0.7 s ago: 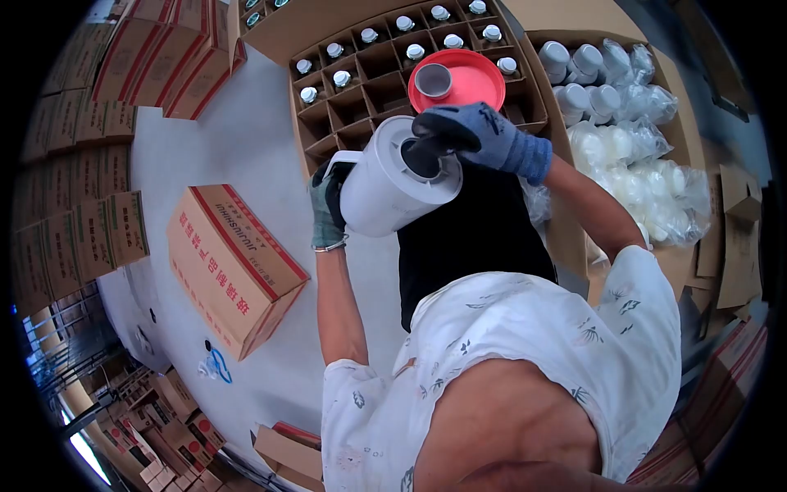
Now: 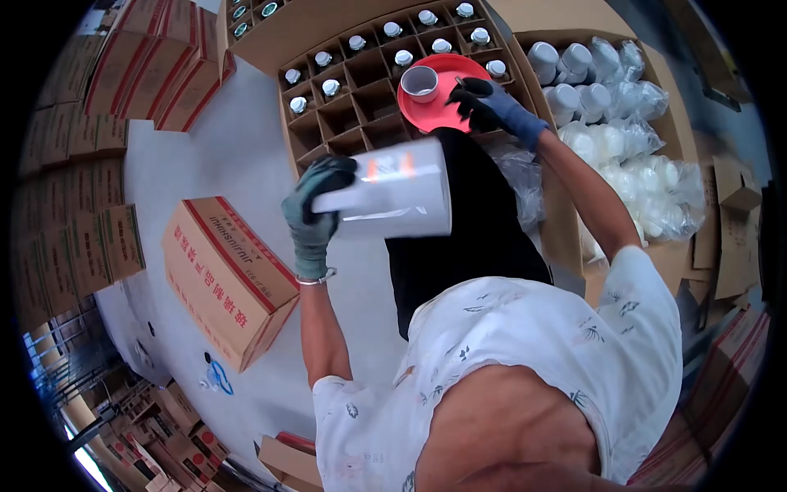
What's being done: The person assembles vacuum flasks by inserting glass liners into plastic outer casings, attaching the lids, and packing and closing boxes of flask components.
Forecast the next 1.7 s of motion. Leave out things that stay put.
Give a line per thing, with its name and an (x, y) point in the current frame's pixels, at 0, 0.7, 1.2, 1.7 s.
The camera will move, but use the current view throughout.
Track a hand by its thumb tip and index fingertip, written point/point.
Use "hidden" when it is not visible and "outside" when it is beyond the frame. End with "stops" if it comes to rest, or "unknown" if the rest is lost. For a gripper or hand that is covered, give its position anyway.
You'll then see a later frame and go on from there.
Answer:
white vacuum flask with handle: (387, 191) (429, 221) (468, 247) (478, 248)
white plastic cup lid: (419, 84) (415, 82) (515, 187) (529, 195)
left hand: (345, 189)/(349, 169) (411, 240)/(380, 204) (430, 234)/(425, 211) (433, 236)/(429, 215)
right hand: (456, 100)/(454, 106) (436, 103)/(417, 68) (502, 169)/(485, 146) (540, 176)/(522, 168)

